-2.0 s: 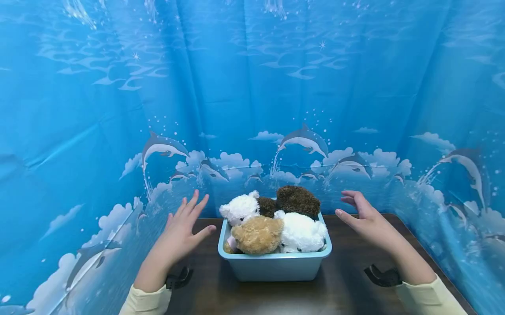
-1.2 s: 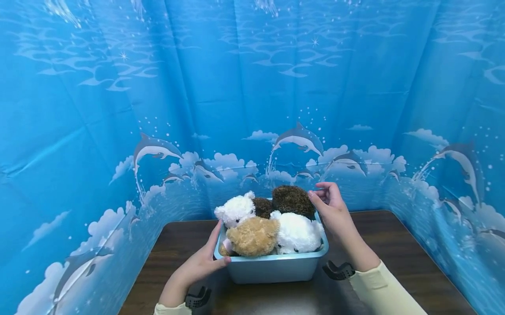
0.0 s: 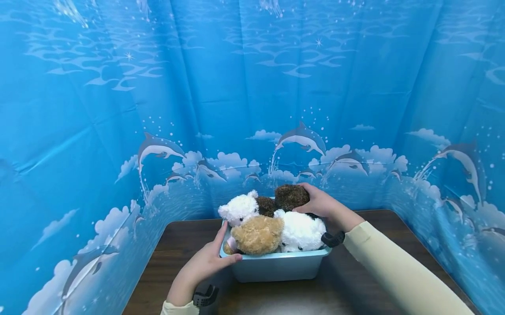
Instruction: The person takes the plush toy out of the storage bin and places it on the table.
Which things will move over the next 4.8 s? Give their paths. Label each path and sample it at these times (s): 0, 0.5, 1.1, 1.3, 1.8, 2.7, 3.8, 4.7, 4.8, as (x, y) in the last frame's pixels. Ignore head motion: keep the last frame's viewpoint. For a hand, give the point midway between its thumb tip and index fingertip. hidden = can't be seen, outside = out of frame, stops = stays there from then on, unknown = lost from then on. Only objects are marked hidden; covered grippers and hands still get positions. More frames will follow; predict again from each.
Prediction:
dark brown teddy bear: (286, 200) (283, 199) (287, 190) (289, 186) (308, 162) (374, 193) (371, 216) (393, 214) (393, 214)
right hand: (287, 197) (286, 193) (290, 178) (295, 170) (328, 144) (389, 177) (393, 203) (421, 199) (420, 198)

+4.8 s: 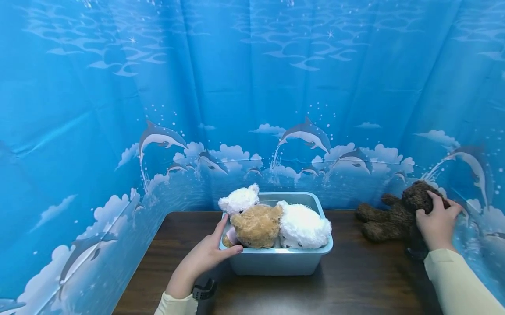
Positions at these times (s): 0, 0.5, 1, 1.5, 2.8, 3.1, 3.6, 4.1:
white teddy bear in blue shirt: (304, 227) (304, 227) (304, 227) (304, 227) (300, 225) (299, 223) (295, 221) (296, 221)
right hand: (423, 200) (413, 210) (379, 194) (316, 201) (300, 225) (300, 220) stops

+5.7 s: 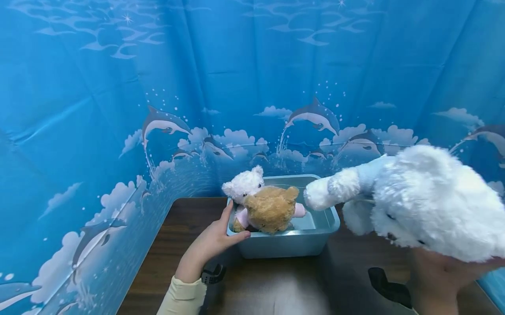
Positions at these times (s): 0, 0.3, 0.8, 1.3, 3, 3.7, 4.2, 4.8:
white teddy bear in blue shirt: hidden hidden hidden (467, 229) (466, 249) (485, 263) stops

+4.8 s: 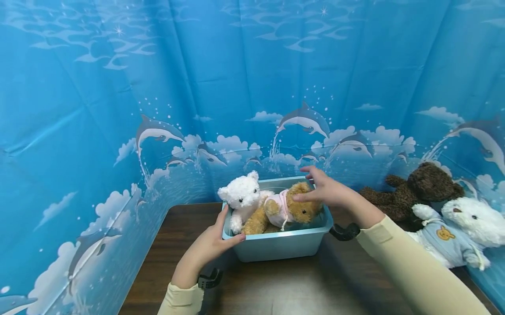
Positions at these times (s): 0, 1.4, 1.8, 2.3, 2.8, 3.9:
tan teddy bear in pink shirt: (282, 208) (275, 201) (294, 179) (360, 149) (350, 151) (346, 191)
right hand: (293, 182) (288, 197) (315, 179) (381, 151) (359, 142) (343, 174)

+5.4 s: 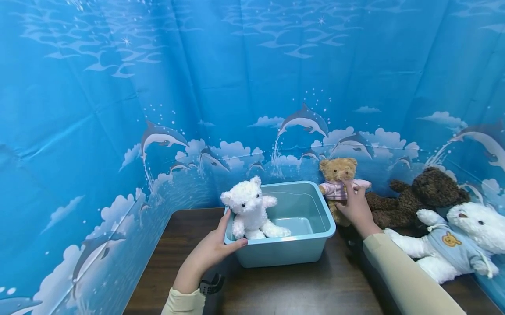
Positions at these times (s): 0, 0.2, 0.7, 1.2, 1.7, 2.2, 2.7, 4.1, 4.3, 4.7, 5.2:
small plain white teddy bear: (251, 212) (251, 212) (251, 212) (251, 212) (251, 212) (246, 212) (245, 212) (388, 170) (406, 194) (392, 216) (377, 236)
right hand: (336, 192) (339, 190) (335, 164) (295, 138) (255, 160) (238, 200) (239, 199) (423, 153) (446, 175) (415, 192) (374, 202)

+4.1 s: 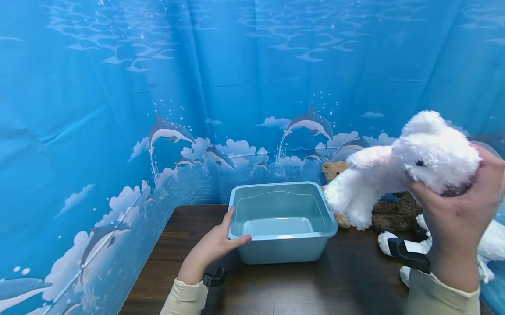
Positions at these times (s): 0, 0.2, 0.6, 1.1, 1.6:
small plain white teddy bear: (395, 172) (409, 196) (393, 217) (376, 237) (363, 243)
right hand: (427, 157) (448, 180) (417, 196) (376, 204) (355, 208)

